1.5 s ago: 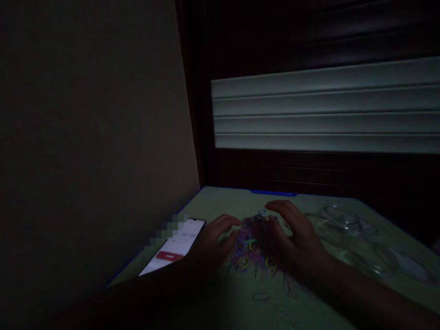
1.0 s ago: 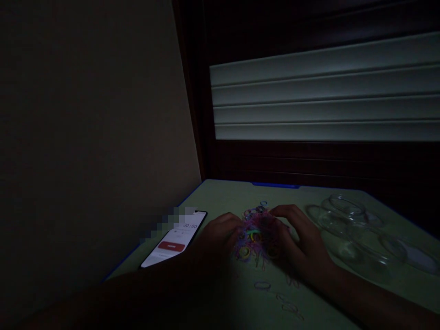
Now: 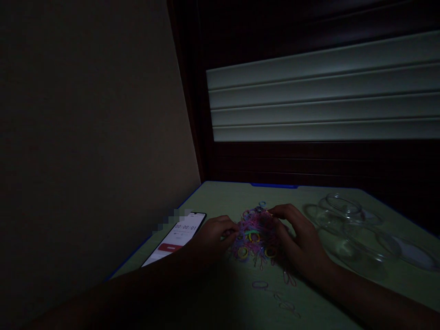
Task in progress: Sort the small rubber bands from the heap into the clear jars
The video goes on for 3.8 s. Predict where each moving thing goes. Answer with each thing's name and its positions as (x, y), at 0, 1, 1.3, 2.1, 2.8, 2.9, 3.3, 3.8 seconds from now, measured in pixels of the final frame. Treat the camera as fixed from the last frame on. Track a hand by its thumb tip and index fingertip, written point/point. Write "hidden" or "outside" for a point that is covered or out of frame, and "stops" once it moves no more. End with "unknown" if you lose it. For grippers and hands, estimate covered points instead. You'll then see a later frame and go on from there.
purple rubber band: hidden hidden hidden (241, 232) (248, 236) (248, 237) (251, 247) (253, 245)
left hand: (236, 233)/(240, 237) (235, 233)/(239, 236) (236, 230)/(239, 232) (241, 233)/(242, 235) (247, 245)/(245, 247) (247, 245)/(246, 247) (249, 248)/(250, 251) (249, 241)/(250, 247)
right hand: (277, 223)/(269, 217) (276, 224)/(268, 216) (277, 224)/(269, 217) (278, 223)/(271, 216) (266, 253)/(251, 235) (265, 254)/(249, 237) (264, 256)/(246, 240) (263, 250)/(254, 242)

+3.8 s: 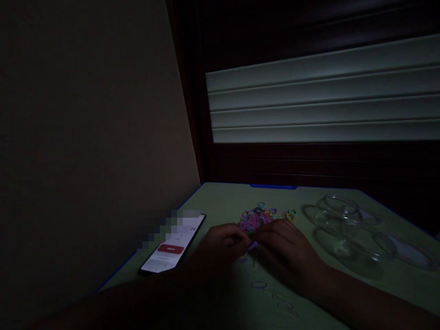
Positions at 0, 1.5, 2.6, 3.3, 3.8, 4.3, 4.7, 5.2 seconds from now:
purple rubber band: (252, 246) (251, 232) (372, 204) (373, 225) (369, 225) (344, 190) (342, 195) (345, 203)
right hand: (261, 251)/(253, 242) (263, 236)/(259, 232) (374, 202)/(374, 204) (381, 226)/(373, 220) (376, 224)/(370, 220) (350, 191)/(346, 191) (347, 197)/(345, 197) (347, 198)/(343, 196)

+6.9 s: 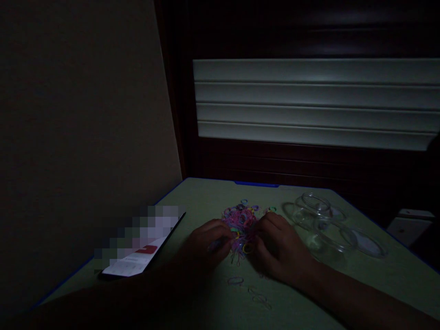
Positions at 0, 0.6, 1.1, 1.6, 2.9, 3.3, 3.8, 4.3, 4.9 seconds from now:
light blue rubber band: hidden hidden hidden hidden (248, 228) (243, 234) (241, 242) stops
right hand: (260, 243)/(256, 240) (255, 241)/(252, 234) (259, 238)/(252, 232) (259, 237)/(250, 230) (258, 236)/(250, 230) (254, 245)/(246, 237) (251, 256)/(242, 249) (251, 257)/(240, 252) (247, 254)/(239, 244)

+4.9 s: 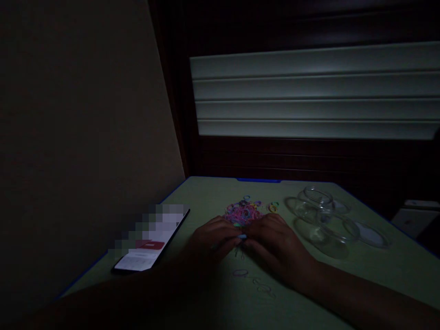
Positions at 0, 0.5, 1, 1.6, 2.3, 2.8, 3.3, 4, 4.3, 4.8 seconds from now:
light blue rubber band: (242, 237) (242, 239) (243, 235) (316, 162) (315, 188) hidden hidden hidden hidden hidden
right hand: (250, 246)/(242, 238) (252, 245)/(244, 240) (254, 245)/(248, 242) (324, 164)/(319, 165) (323, 188)/(316, 190) (299, 193)/(291, 193) (266, 231)/(261, 235) (267, 225)/(258, 218) (260, 225)/(254, 222) (257, 222)/(254, 222)

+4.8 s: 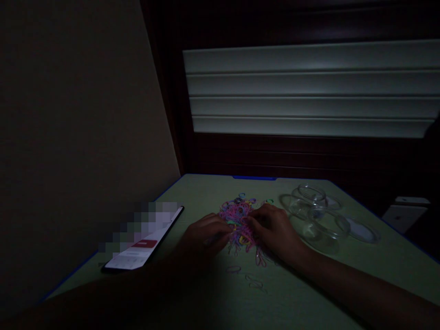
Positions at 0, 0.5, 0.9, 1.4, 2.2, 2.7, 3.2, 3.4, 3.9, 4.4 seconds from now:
red-orange rubber band: hidden hidden (271, 202) (267, 205) (258, 211) (251, 220) (250, 221) (250, 222) (249, 220) (252, 213)
left hand: (229, 235)/(233, 237) (234, 221)/(238, 222) (247, 226)/(253, 223) (242, 227)/(248, 225) (245, 221)/(248, 217) (246, 225)/(251, 223) stops
right hand: (251, 219)/(248, 220) (258, 213)/(253, 220) (273, 203)/(265, 204) (271, 204)/(264, 206) (261, 217)/(257, 212) (260, 226)/(250, 218) (258, 225)/(247, 218) (257, 226)/(249, 225) (259, 228)/(250, 224) (264, 221)/(256, 217)

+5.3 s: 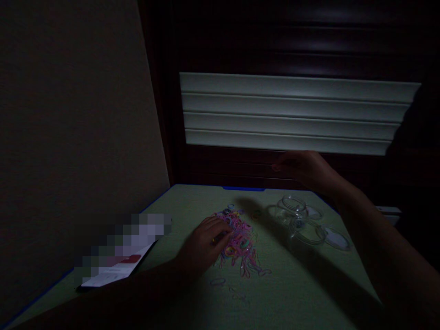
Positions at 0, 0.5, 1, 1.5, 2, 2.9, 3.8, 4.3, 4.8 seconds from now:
red-orange rubber band: (275, 168) (298, 184) (297, 194) hidden hidden hidden hidden hidden hidden
left hand: (229, 235)/(233, 234) (230, 235)/(233, 236) (230, 235)/(233, 237) (231, 235)/(233, 236) (230, 235)/(233, 235) (221, 222)/(223, 224) (218, 232)/(221, 235) (221, 228)/(225, 229) (230, 230)/(229, 232)
right hand: (277, 168)/(275, 169) (300, 183)/(298, 186) (300, 192)/(296, 194) (299, 190)/(296, 194) (291, 184)/(283, 188) (275, 197)/(266, 196) (272, 200)/(263, 198) (266, 202)/(257, 200) (250, 222)/(245, 221)

